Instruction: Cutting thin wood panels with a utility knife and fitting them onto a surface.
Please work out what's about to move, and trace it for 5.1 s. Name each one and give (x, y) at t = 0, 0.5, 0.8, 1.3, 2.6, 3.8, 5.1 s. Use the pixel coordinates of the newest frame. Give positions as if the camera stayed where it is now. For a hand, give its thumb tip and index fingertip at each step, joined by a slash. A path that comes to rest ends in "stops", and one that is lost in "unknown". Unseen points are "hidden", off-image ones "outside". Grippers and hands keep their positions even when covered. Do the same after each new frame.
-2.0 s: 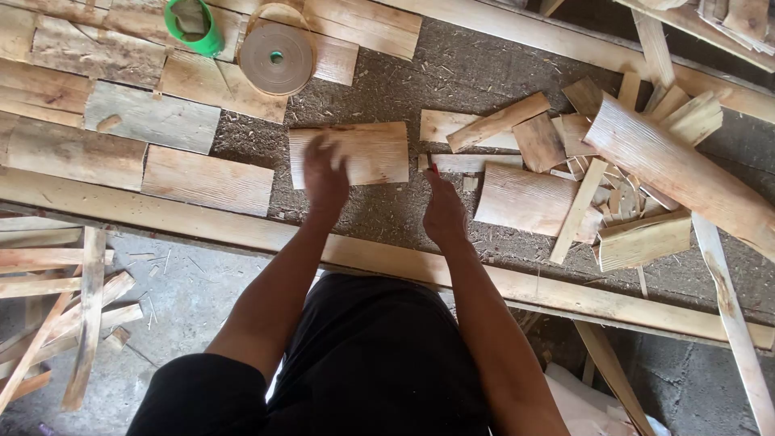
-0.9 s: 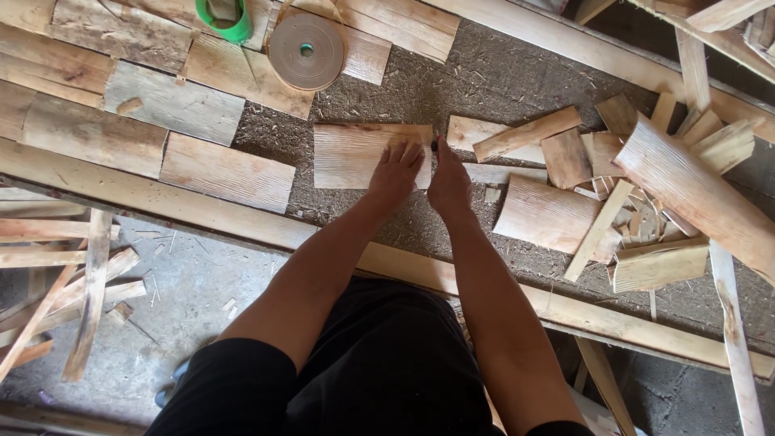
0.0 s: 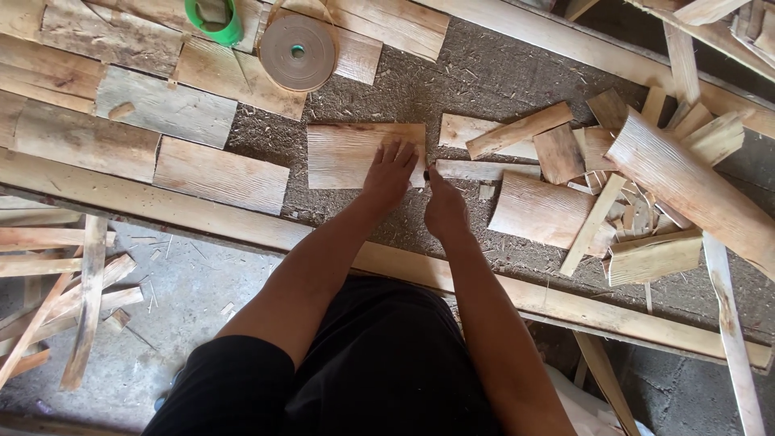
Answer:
red utility knife: (427, 174) (453, 231) (507, 232) (489, 221) (489, 238) (549, 241) (498, 143)
rectangular wood panel with dark edge: (364, 156) (366, 154) (372, 157) (370, 164) (365, 140) (472, 208) (405, 216)
wood panel with notched end: (545, 211) (545, 211) (545, 211) (559, 220) (474, 205) hidden (465, 239)
long narrow yellowish wood strip: (592, 224) (592, 224) (592, 224) (592, 224) (526, 198) (610, 231) (610, 231)
brown wood strip: (518, 130) (518, 130) (518, 130) (518, 130) (518, 130) (518, 130) (545, 118)
wide pale wood strip: (470, 132) (470, 132) (470, 132) (470, 132) (470, 132) (470, 132) (473, 110)
narrow greyish wood strip: (487, 171) (487, 171) (487, 171) (487, 171) (487, 171) (487, 171) (474, 131)
left hand: (409, 186)/(416, 151) (408, 186)/(415, 153) (374, 173)/(365, 154) (320, 191)/(311, 175) (304, 155)/(301, 143) (415, 210)/(413, 203) (347, 222)/(339, 211)
right hand: (440, 201)/(430, 166) (456, 247)/(458, 229) (497, 241)/(508, 230) (506, 233)/(500, 221) (474, 249)/(504, 249) (532, 246)/(535, 247) (493, 152)/(510, 134)

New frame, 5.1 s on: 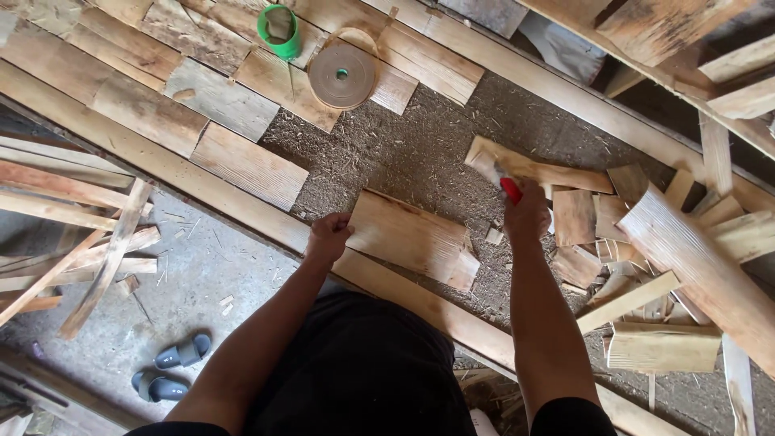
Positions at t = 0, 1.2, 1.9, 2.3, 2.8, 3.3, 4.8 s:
red utility knife: (509, 187) (484, 239) (500, 242) stops
rectangular wood panel with dark edge: (408, 236) (430, 207) stops
wide pale wood strip: (494, 155) (507, 140) stops
narrow greyish wood strip: (490, 173) (518, 175) stops
left hand: (353, 228)/(350, 217) (381, 192)/(380, 183) (384, 192)/(379, 188) (384, 190)/(379, 191) (386, 187)/(378, 189) (387, 182)/(382, 180) (389, 184)/(385, 186)
right hand: (502, 194)/(521, 180) (473, 240)/(484, 238) (481, 240)/(484, 246) (478, 238)/(483, 243) (482, 237)/(486, 241) (481, 235)/(483, 241) (480, 238)/(483, 247)

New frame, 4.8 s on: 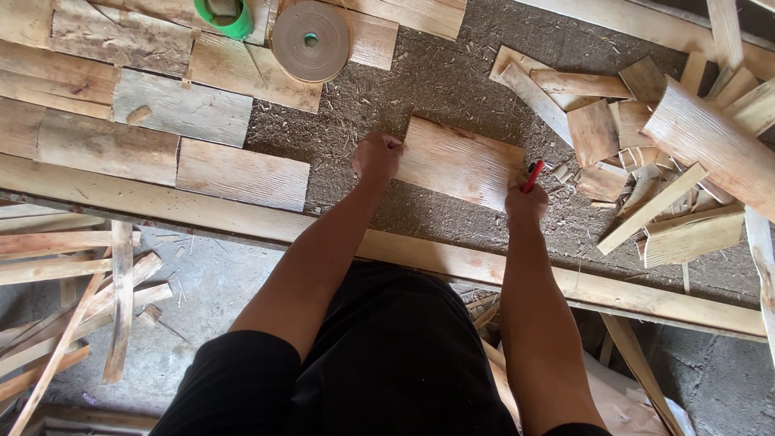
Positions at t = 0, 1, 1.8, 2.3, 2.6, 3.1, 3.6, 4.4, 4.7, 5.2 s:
left hand: (405, 148)/(400, 151) (403, 154)/(399, 157) (405, 154)/(401, 157) (406, 152)/(403, 155) (404, 150)/(398, 151) (403, 152)/(401, 152) (417, 160)/(427, 139) (486, 184)/(493, 165) (485, 191)/(503, 168) (487, 192)/(504, 167)
right hand: (511, 179)/(516, 187) (512, 178)/(519, 184) (513, 179)/(520, 183) (512, 177)/(519, 183) (509, 179)/(519, 186) (504, 180)/(523, 182) (503, 182)/(522, 184) (537, 201)/(545, 178) (523, 193)/(535, 165) (520, 191)/(528, 166)

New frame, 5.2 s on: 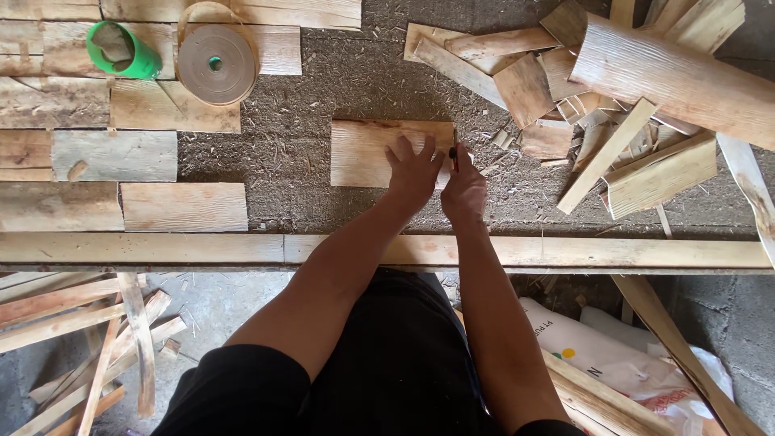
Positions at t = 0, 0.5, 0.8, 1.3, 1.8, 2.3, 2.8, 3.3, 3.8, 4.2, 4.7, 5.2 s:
red utility knife: (455, 154) (453, 172) (450, 185) (448, 201) (446, 212) (456, 159) (452, 146) (452, 165) (450, 196) (448, 205) (456, 147) (451, 154)
right hand: (458, 171)/(461, 144) (457, 190)/(457, 168) (453, 202)/(455, 178) (452, 223)/(455, 196) (450, 243)/(454, 208) (459, 176)/(457, 157) (456, 162)/(456, 137) (456, 180)/(456, 157) (455, 214)/(451, 187) (459, 223)/(456, 199) (459, 165)/(458, 139) (456, 168)/(451, 146)

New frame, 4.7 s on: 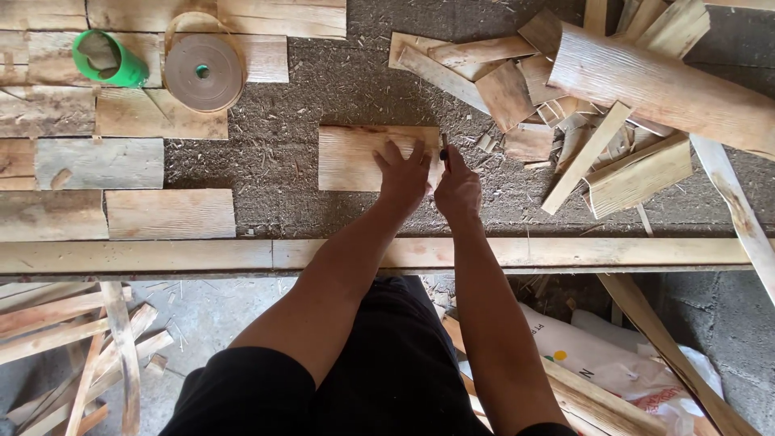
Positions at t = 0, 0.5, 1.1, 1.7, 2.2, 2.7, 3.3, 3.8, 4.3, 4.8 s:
red utility knife: (444, 154) (440, 160) (439, 198) (444, 213) (445, 151) (443, 167) (438, 206) (442, 216) (453, 208) (452, 209)
rectangular wood panel with dark edge: (377, 157) (377, 159) (378, 158) (379, 159) (380, 158) (379, 158) (378, 163) (381, 160) (380, 162) (352, 160)
wood panel with notched end: hidden hidden (449, 172) (449, 176) hidden hidden (448, 176) (450, 176) (451, 175) (430, 164)
left hand: (429, 190)/(426, 151) (431, 191)/(428, 149) (430, 182)/(427, 152) (430, 188)/(428, 150) (431, 190)/(429, 149) (432, 193)/(428, 151) (430, 179)/(425, 152) (432, 192)/(429, 153) (427, 198)/(435, 136) (401, 186)/(411, 125)
right hand: (448, 171)/(446, 146) (446, 174)/(440, 152) (446, 214)/(442, 192) (450, 228)/(446, 204) (448, 170)/(451, 145) (450, 181)/(444, 161) (446, 226)/(440, 200) (447, 236)/(445, 210) (456, 228)/(457, 201) (457, 226)/(458, 204)

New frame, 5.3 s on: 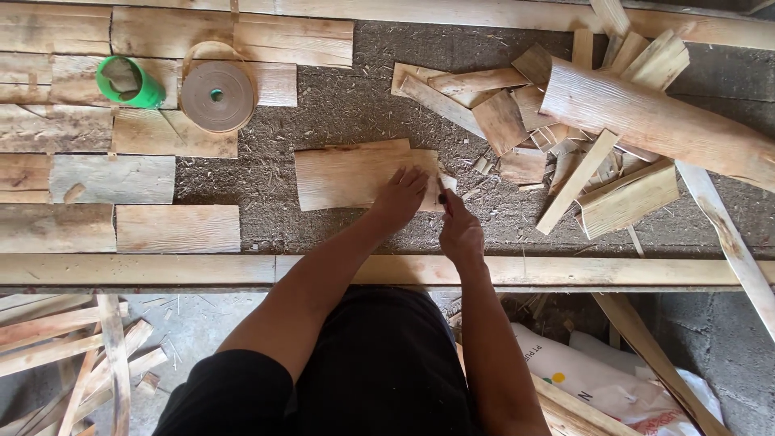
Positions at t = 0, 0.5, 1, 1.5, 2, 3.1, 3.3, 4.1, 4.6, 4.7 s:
red utility knife: (443, 196) (441, 178) (439, 177) (436, 175) (436, 192) (431, 217) (430, 230) (436, 173) stops
right hand: (445, 210)/(444, 187) (444, 194)/(443, 171) (443, 197)/(444, 174) (438, 191)/(437, 169) (441, 207)/(439, 187) (435, 240)/(435, 214) (437, 252)/(435, 224) (441, 190)/(442, 165) (438, 183)/(436, 165) (435, 183)/(436, 167)

